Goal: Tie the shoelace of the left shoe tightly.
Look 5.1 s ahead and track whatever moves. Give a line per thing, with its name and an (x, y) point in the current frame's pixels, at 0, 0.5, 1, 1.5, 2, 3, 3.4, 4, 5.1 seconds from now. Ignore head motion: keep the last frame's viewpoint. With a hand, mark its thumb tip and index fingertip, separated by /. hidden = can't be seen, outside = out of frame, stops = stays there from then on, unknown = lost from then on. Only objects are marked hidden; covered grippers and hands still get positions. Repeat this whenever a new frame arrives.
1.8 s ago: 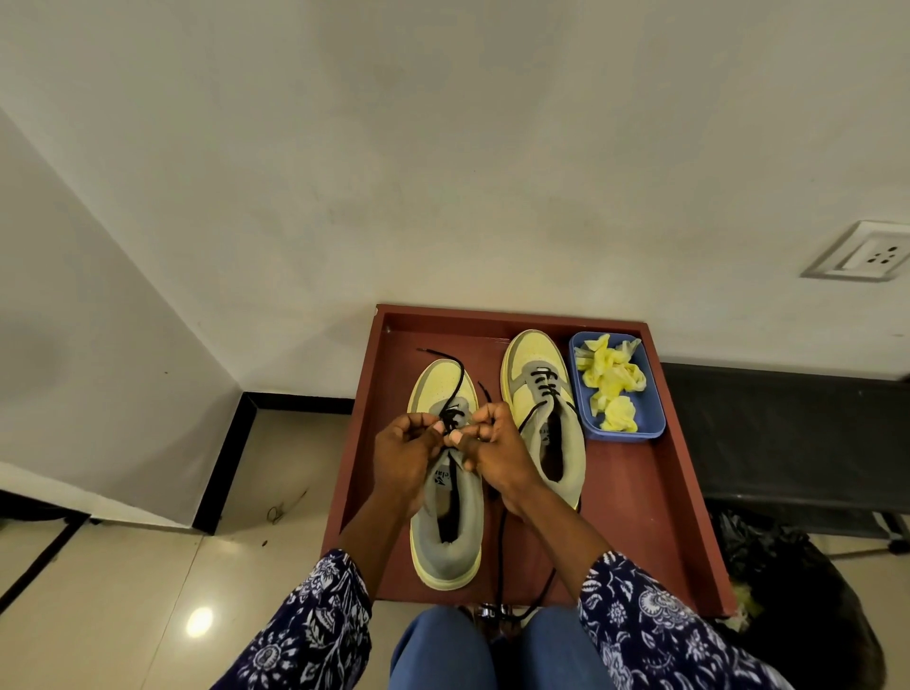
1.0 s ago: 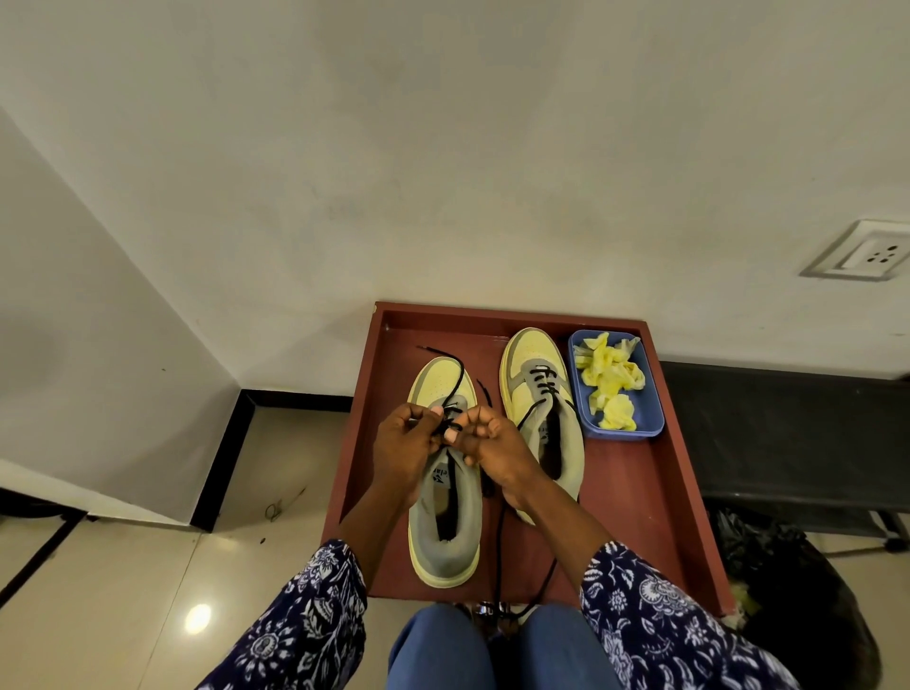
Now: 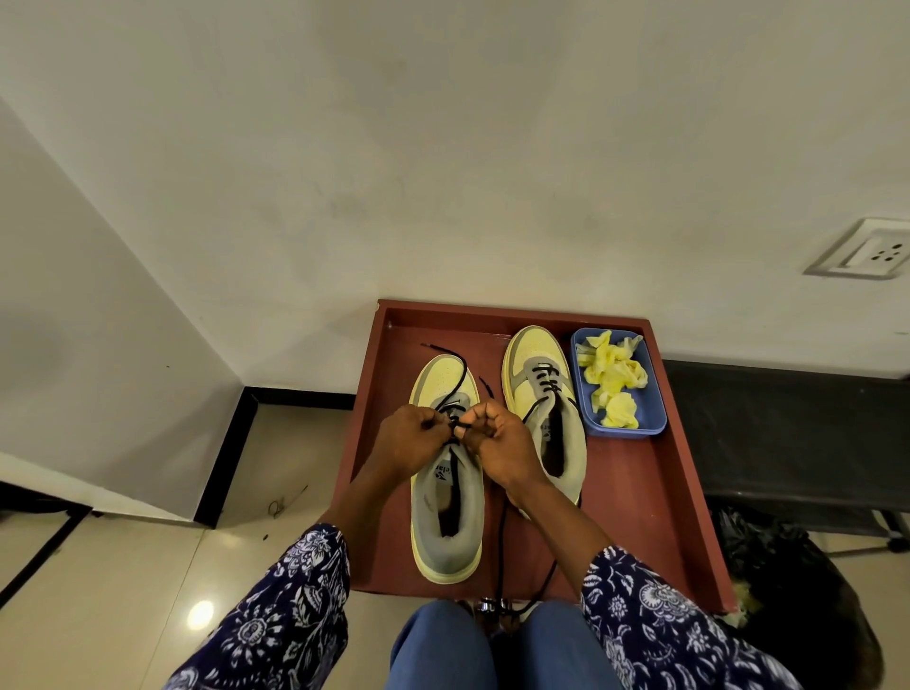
left hand: (445, 428)/(446, 434) (447, 432)/(444, 448) (455, 431)/(453, 440) (450, 433)/(446, 434) (441, 431)/(440, 433) (433, 420)/(440, 430) (421, 431)/(417, 436) (412, 423)/(407, 430) (405, 427)/(406, 431)
right hand: (457, 429)/(460, 424) (459, 425)/(461, 418) (460, 425)/(461, 419) (456, 427)/(460, 421) (453, 428)/(458, 423) (472, 434)/(468, 432) (485, 426)/(488, 431) (470, 427)/(466, 437) (479, 411)/(493, 427)

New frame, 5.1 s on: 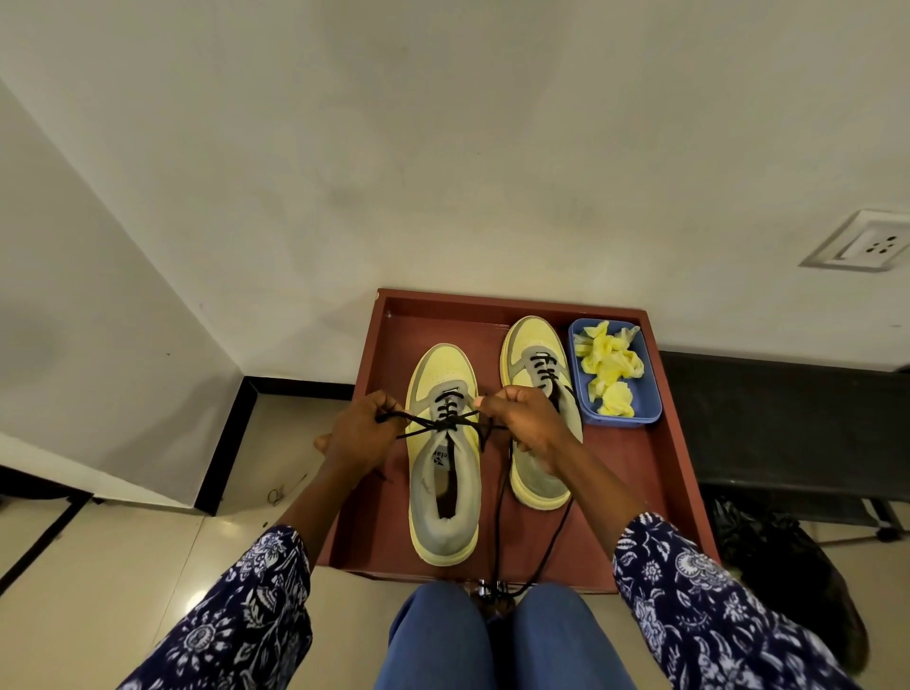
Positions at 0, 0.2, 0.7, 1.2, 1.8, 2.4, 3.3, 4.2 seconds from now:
left hand: (404, 412)/(405, 417) (400, 409)/(400, 416) (405, 416)/(397, 429) (393, 422)/(394, 436) (393, 439)/(389, 446) (421, 428)/(407, 444) (435, 426)/(430, 428) (402, 440)/(415, 433)
right hand: (477, 397)/(491, 413) (487, 391)/(503, 410) (507, 391)/(522, 410) (505, 405)/(516, 423) (499, 413)/(511, 419) (484, 415)/(477, 395) (472, 422)/(461, 412) (481, 439)/(471, 434)

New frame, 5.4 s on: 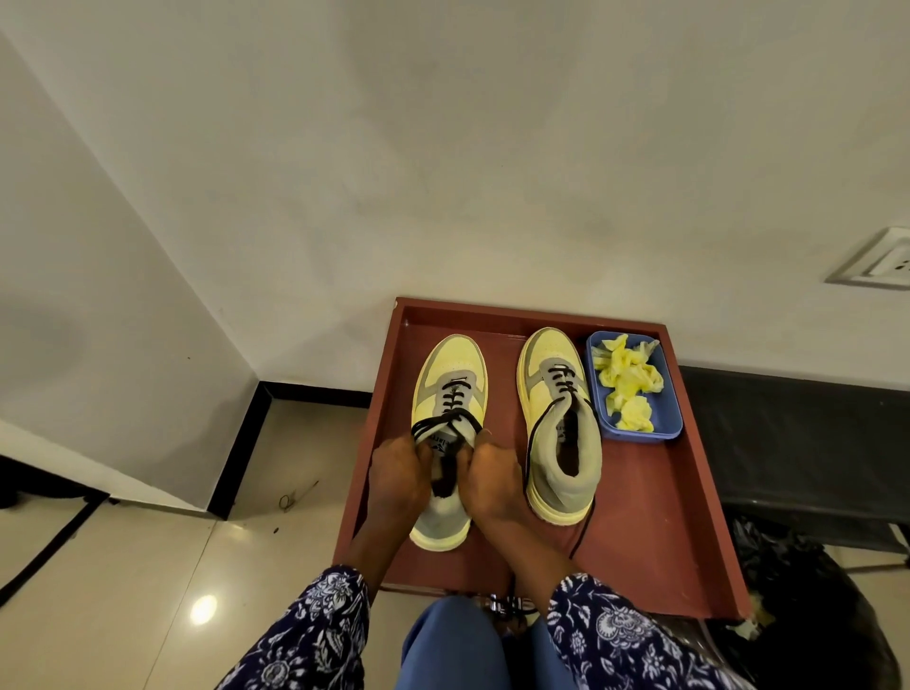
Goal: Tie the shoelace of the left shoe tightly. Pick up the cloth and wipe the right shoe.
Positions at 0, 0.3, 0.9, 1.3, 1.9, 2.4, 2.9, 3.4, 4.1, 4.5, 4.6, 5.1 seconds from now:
yellow and grey sneaker: (446, 440) (435, 421) (425, 411) stops
yellow and grey sneaker: (560, 424) (560, 424) (560, 424) (560, 424) (560, 424) (561, 425) (559, 425) (546, 434) (535, 447) stops
black shoelace: (452, 414) (439, 395) (429, 386) (430, 383) (438, 378) stops
left hand: (419, 437)/(422, 454) (408, 415)/(411, 432) (397, 404)/(398, 421) (405, 405)/(393, 418) (442, 389)/(422, 380) (532, 404)/(515, 404) (556, 432)/(546, 413) (537, 437)/(530, 426) (532, 452)/(515, 433) (594, 415)/(597, 392) (608, 413)/(614, 391) (629, 426)/(627, 416)
right hand: (471, 438)/(479, 437) (457, 416)/(466, 415) (446, 409)/(458, 399) (434, 409)/(448, 409) (479, 399)/(481, 401) (578, 399)/(581, 378) (587, 430)/(583, 410) (574, 435)/(568, 417) (560, 447)/(559, 437) (609, 405)/(613, 407) (628, 403)/(630, 400) (646, 412)/(640, 403)

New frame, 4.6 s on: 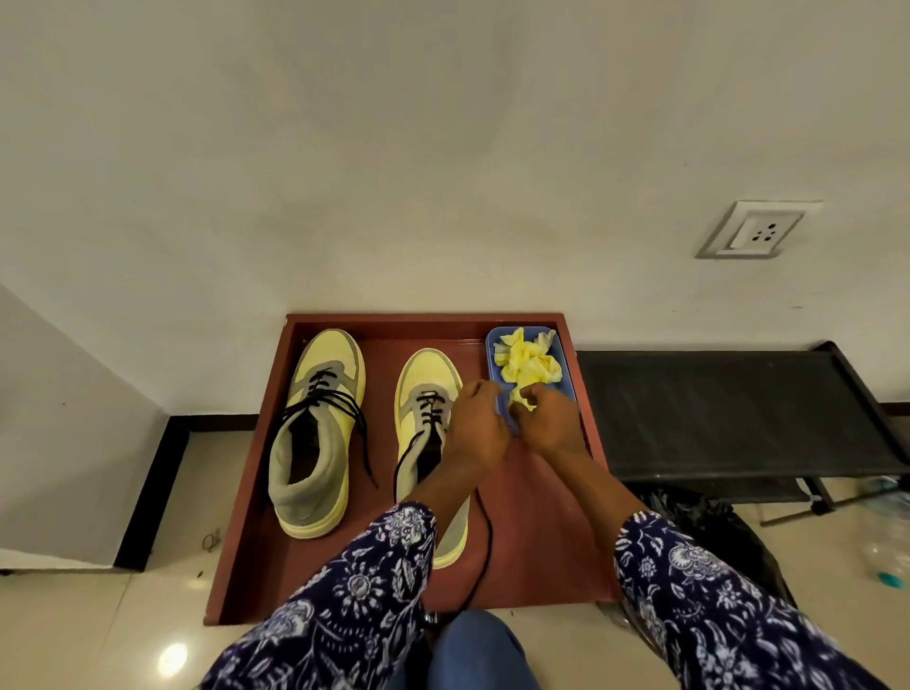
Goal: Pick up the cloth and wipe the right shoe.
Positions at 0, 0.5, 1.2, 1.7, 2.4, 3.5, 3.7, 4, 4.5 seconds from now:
yellow and grey sneaker: (429, 455) (429, 455) (429, 455) (429, 455) (433, 453) (430, 436) stops
small yellow cloth: (523, 400) (533, 401) (501, 393) (456, 434) (476, 498) (452, 508) (452, 518) (434, 508) (436, 525)
left hand: (492, 412)/(499, 388) (524, 420)/(525, 410) (488, 401)/(493, 380) (441, 434)/(453, 420) (423, 525)/(430, 500) (422, 487)/(423, 482) stops
right hand: (516, 398)/(522, 395) (540, 404)/(538, 395) (507, 391)/(501, 394) (456, 438)/(444, 423) (463, 523)/(470, 503) (440, 537)/(435, 529) (441, 551)/(434, 537) (425, 532)/(417, 526) (431, 537)/(428, 541)

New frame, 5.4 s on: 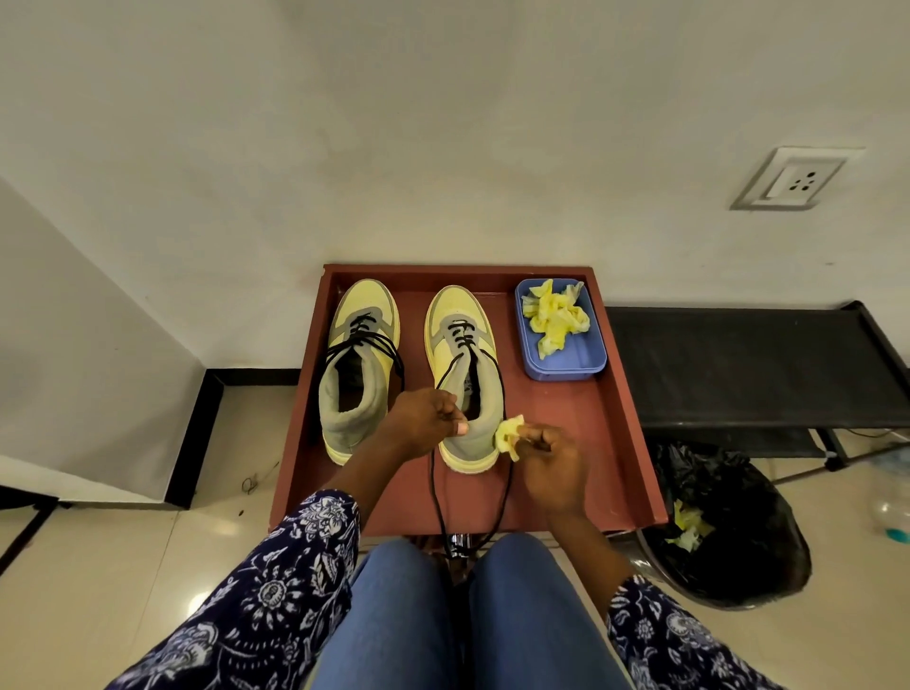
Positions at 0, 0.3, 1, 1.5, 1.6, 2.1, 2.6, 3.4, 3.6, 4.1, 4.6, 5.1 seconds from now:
small yellow cloth: (509, 435) (499, 433) (496, 382) (494, 427) (493, 430) (501, 407) (482, 462) (496, 423) (482, 451) (498, 415) (495, 429) (489, 381)
right hand: (517, 444)/(514, 432) (498, 446)/(500, 425) (500, 387)/(493, 368) (489, 441)/(495, 419) (490, 442)/(497, 423) (504, 416)/(501, 404) (488, 464)/(486, 448) (490, 436)/(487, 422) (487, 467)/(479, 464) (498, 428)/(488, 418) (492, 440)/(492, 426) (499, 396)/(491, 373)

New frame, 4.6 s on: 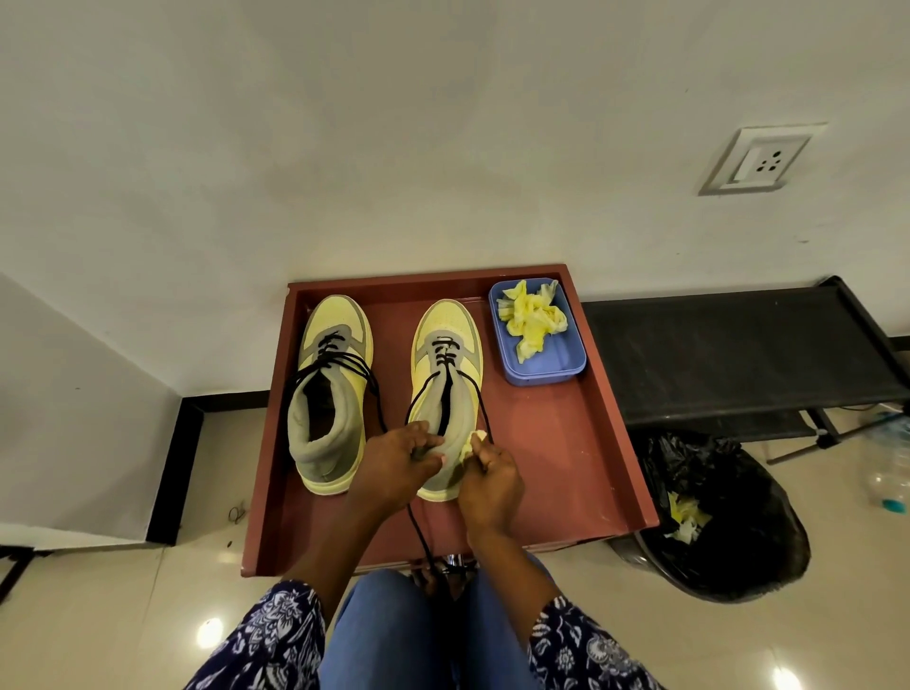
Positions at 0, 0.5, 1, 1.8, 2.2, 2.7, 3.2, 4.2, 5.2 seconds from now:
yellow and grey sneaker: (445, 400) (444, 399) (444, 399) (445, 399) (446, 401) (432, 415) (434, 419) (431, 416) (425, 427)
small yellow cloth: (476, 442) (467, 393) (472, 461) (480, 437) (470, 474) (464, 451) (492, 390) (462, 403) (467, 429)
left hand: (438, 450)/(436, 425) (442, 451)/(440, 429) (440, 447)/(437, 427) (437, 444)/(437, 428) (438, 446)/(434, 430) (400, 467)/(404, 449) (428, 436)/(411, 408) (417, 437)/(426, 402) (417, 430)/(432, 416)
right hand: (474, 455)/(473, 439) (477, 408)/(468, 384) (471, 474)/(472, 456) (478, 457)/(473, 432) (465, 478)/(457, 477) (467, 456)/(458, 434) (490, 387)/(485, 377) (467, 414)/(461, 398) (468, 438)/(459, 424)

